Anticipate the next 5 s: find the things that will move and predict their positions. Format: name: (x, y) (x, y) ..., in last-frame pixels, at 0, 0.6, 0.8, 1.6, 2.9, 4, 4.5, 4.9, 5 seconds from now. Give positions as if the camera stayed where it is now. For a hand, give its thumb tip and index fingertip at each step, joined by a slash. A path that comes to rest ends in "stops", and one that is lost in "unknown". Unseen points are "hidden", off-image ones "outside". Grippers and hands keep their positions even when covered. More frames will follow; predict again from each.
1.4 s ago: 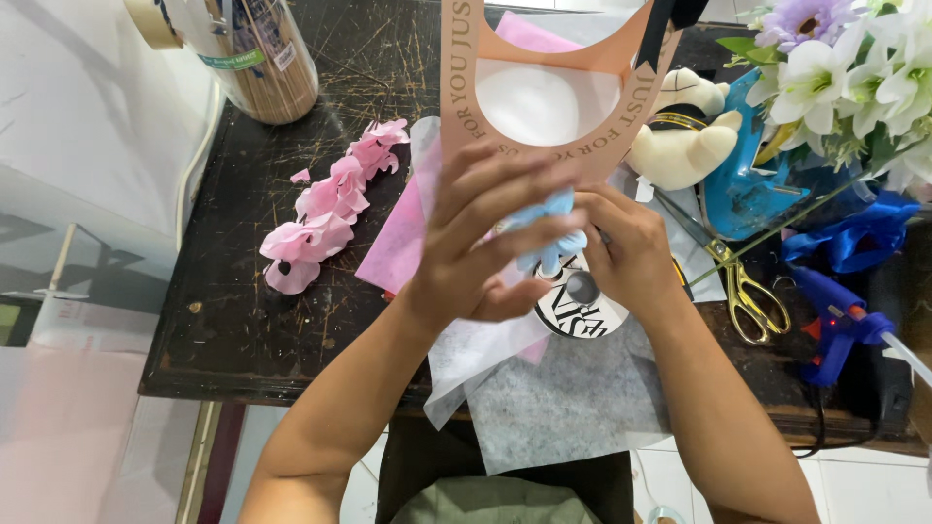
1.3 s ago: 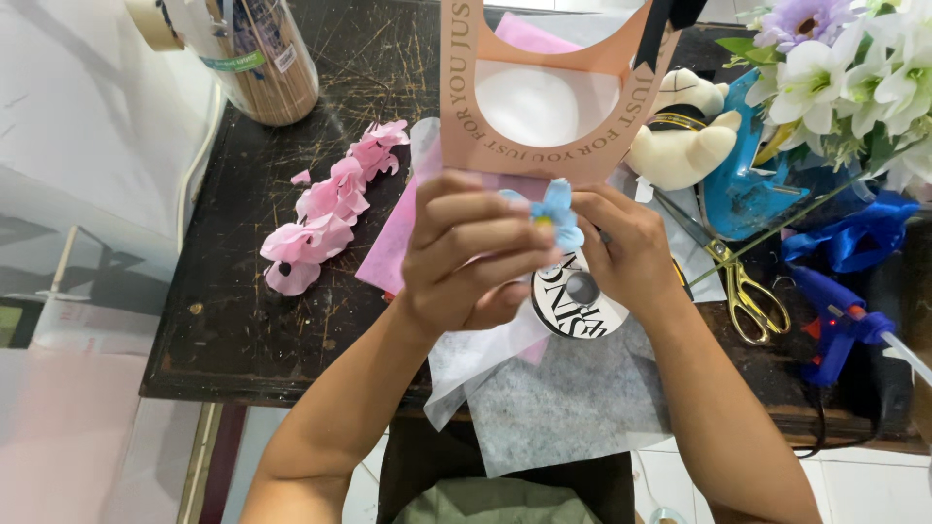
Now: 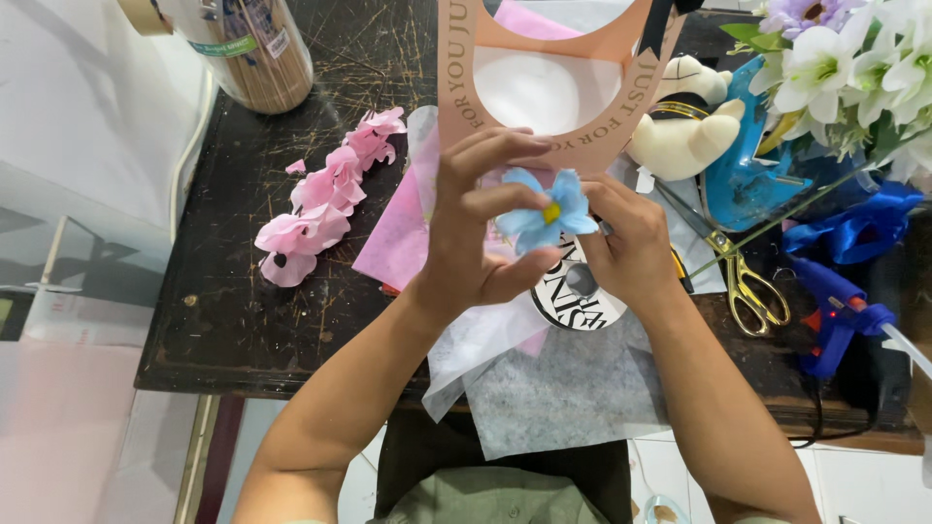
blue artificial flower: (550, 213) (556, 207) (557, 201) (575, 203) (562, 230) (557, 232) (581, 175) (567, 191) (571, 193)
left hand: (551, 261)/(541, 205) (581, 237)/(562, 243) (582, 237)/(572, 207) (587, 229)/(596, 217) (587, 251)/(591, 235) (590, 272)/(597, 227) (505, 148)/(578, 164) (562, 213)/(571, 184) (566, 216)/(575, 184)
right hand: (576, 216)/(565, 207) (582, 215)/(568, 209) (588, 217)/(565, 206) (574, 216)/(563, 213) (556, 237)/(560, 229) (569, 238)/(567, 223) (599, 188)/(594, 186) (584, 190)/(582, 194) (591, 193)/(581, 193)

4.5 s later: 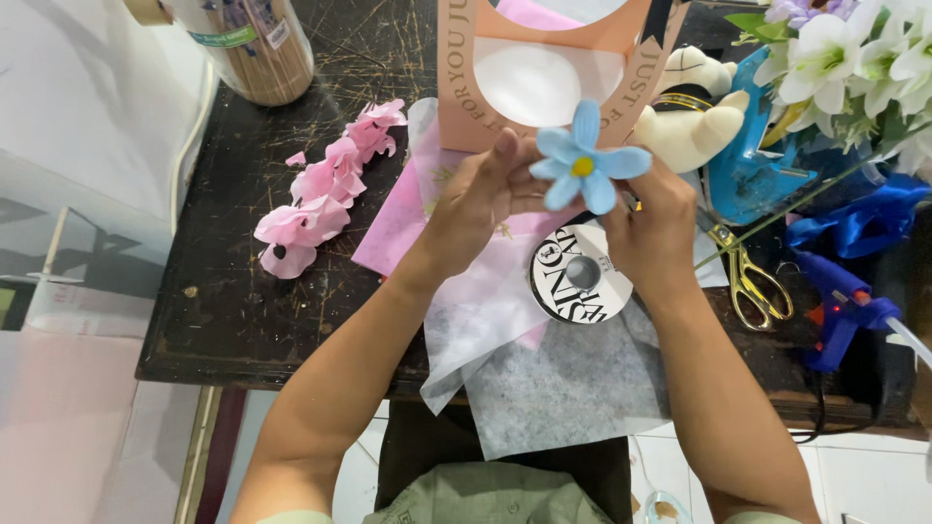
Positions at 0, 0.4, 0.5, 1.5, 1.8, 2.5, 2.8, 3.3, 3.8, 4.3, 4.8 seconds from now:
blue artificial flower: (584, 166) (569, 182) (574, 184) (681, 132) (708, 99) (657, 84) (623, 24) (645, 19) (613, 11) (637, 22) (662, 38)
yellow and black cutting pliers: (677, 249) (677, 249) (677, 249) (677, 249) (677, 249) (677, 249) (640, 225) (633, 216) (596, 169) (603, 177) (617, 198)
left hand: (507, 138)/(581, 154) (564, 204)/(574, 175) (569, 208)/(578, 175) (562, 206)/(579, 187) (565, 204)/(577, 192) (574, 220)/(586, 210) (571, 212)/(581, 179) (560, 190)/(572, 141) (559, 188)/(562, 139) (568, 203)/(577, 146) (572, 218)/(587, 165)
right hand: (602, 180)/(598, 177) (587, 182)/(585, 185) (594, 185)/(585, 185) (592, 179)/(595, 168) (599, 173)/(602, 161) (585, 204)/(585, 181) (639, 260)/(658, 238) (651, 262)/(665, 240) (625, 219)/(621, 184) (627, 216)/(637, 202) (624, 204)/(665, 230)

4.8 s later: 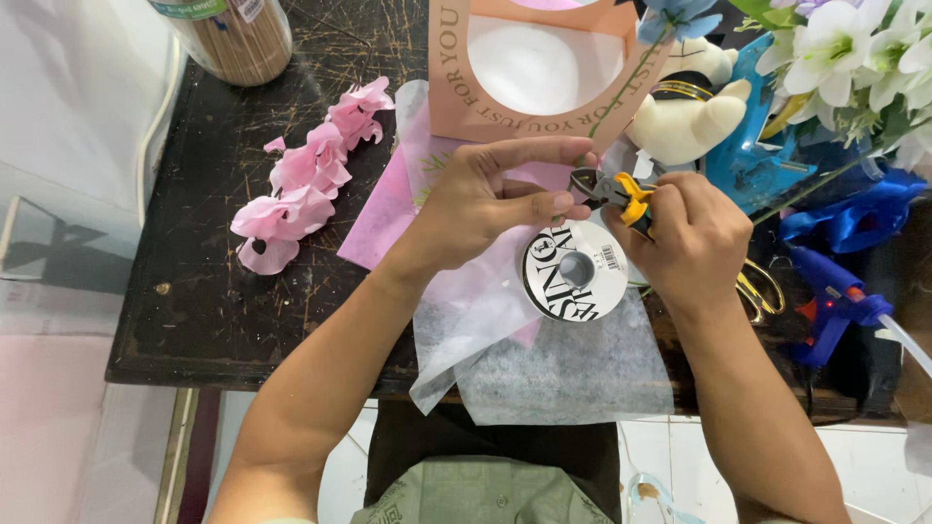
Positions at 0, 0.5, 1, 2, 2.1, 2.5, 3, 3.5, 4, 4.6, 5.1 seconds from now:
blue artificial flower: (673, 20) (615, 27) (667, 53) (689, 19) (686, 18) (723, 25) (731, 59) outside (743, 12) (566, 108) (576, 127)
yellow and black cutting pliers: (626, 196) (659, 201) (669, 156) (648, 166) (648, 169) (657, 181) (651, 203) (654, 184) (561, 196) stops
left hand: (571, 213)/(587, 156) (572, 217)/(584, 164) (582, 224)/(593, 155) (580, 240)/(603, 176) (582, 242)/(604, 180) (577, 236)/(604, 172) (565, 264)/(601, 198) (534, 198)/(566, 125) (605, 235)/(612, 211) (591, 219)/(592, 197) (587, 197)/(587, 172)
right hand: (621, 196)/(663, 224) (630, 200)/(654, 218) (653, 177)/(680, 174) (638, 186)/(664, 179) (641, 190)/(658, 185) (616, 205)/(682, 147) (651, 197)/(659, 200) (632, 211)/(660, 198) (600, 202)/(602, 193) (586, 218)/(579, 246) (585, 206)/(580, 213)

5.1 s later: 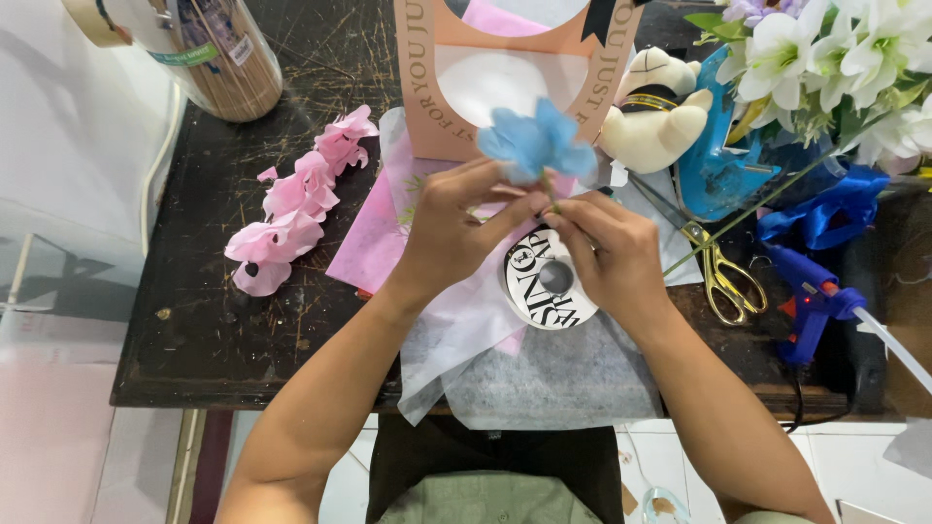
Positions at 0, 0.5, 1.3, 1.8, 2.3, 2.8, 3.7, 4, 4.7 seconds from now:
blue artificial flower: (536, 146) (545, 194) (617, 162) (559, 21) (486, 71) (493, 30) (477, 73) (457, 95) (489, 74)
left hand: (549, 210)/(547, 186) (519, 247)/(530, 205) (525, 228)/(528, 169) (416, 123)/(383, 75) (446, 130)/(414, 81) stops
right hand: (553, 219)/(549, 225) (565, 219)/(562, 222) (560, 215)/(564, 206) (494, 105)/(494, 100) (482, 107)/(507, 135) (469, 94)/(465, 107) (492, 112)/(491, 129) (483, 122)/(482, 132) (488, 114)/(495, 122)

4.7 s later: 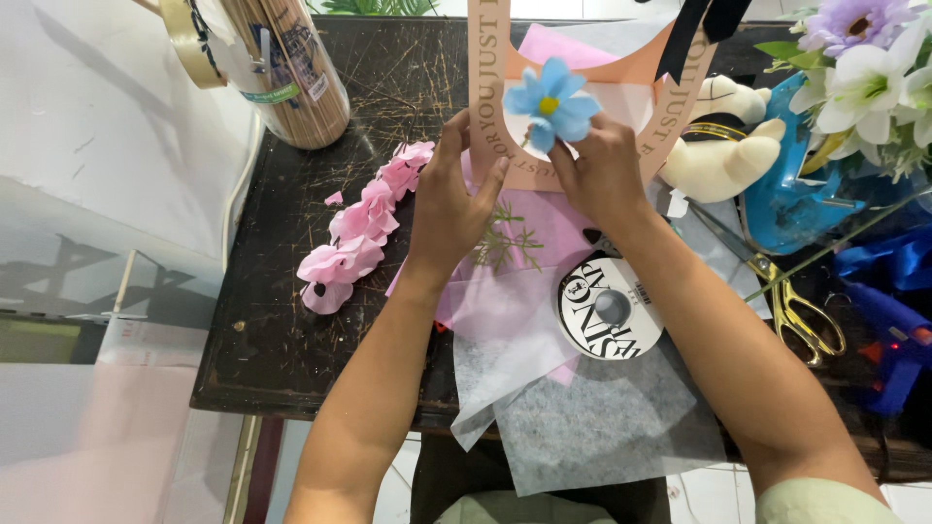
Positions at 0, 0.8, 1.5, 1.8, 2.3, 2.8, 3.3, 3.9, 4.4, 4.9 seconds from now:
blue artificial flower: (549, 105) (539, 126) (530, 128) (525, 133) (545, 130) stops
green leaf sprig: (508, 239) (508, 239) (508, 239) (508, 239) (508, 239) (508, 239) (514, 243) (584, 231) (587, 218) (604, 221)
left hand: (513, 166)/(482, 112) (507, 164)/(474, 107) (520, 176)/(527, 150) (525, 173)/(530, 152) (509, 162)/(462, 121) (522, 168)/(507, 165) (507, 263)/(511, 246) (597, 289)/(608, 201) (568, 257)/(599, 213) (596, 244)/(596, 231)
right hand: (549, 145)/(555, 153) (533, 149)/(550, 155) (545, 137)/(551, 133) (532, 154)/(534, 138) (582, 106)/(581, 104) (605, 146)/(615, 117) (590, 249)/(592, 240) (603, 244)/(592, 236) (603, 232)/(598, 218) (590, 245)/(592, 242)

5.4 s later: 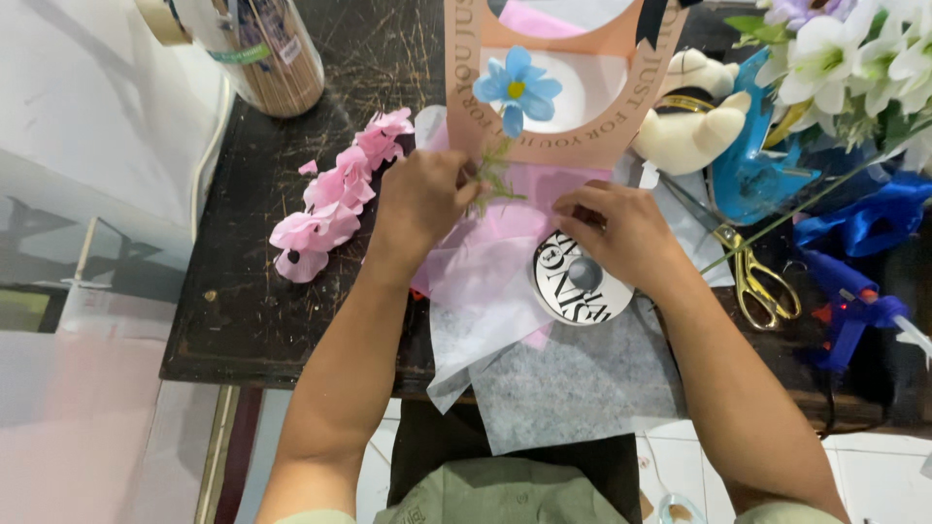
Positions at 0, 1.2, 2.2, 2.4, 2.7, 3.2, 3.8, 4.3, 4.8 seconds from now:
green leaf sprig: (492, 178) hidden hidden (533, 179) stops
white tissue paper sheet: (485, 291) (601, 130) (629, 224) (625, 278) (599, 294) (599, 239) (602, 247) (575, 232) (590, 226)
left hand: (481, 196)/(474, 191) (514, 299)/(562, 192) (492, 198)/(542, 204) (508, 225)/(549, 239) (530, 217)/(569, 188) (546, 212)/(545, 191) (579, 236)/(579, 201) (543, 215)/(544, 195) (516, 207)/(490, 233)
right hand: (559, 229)/(559, 217) (684, 179)/(690, 174) (781, 201)/(752, 211) (737, 180)/(724, 181) (584, 271)/(568, 248) (591, 225)/(590, 199) (598, 210)/(604, 204) (600, 210)/(616, 195) (611, 199)/(622, 198)

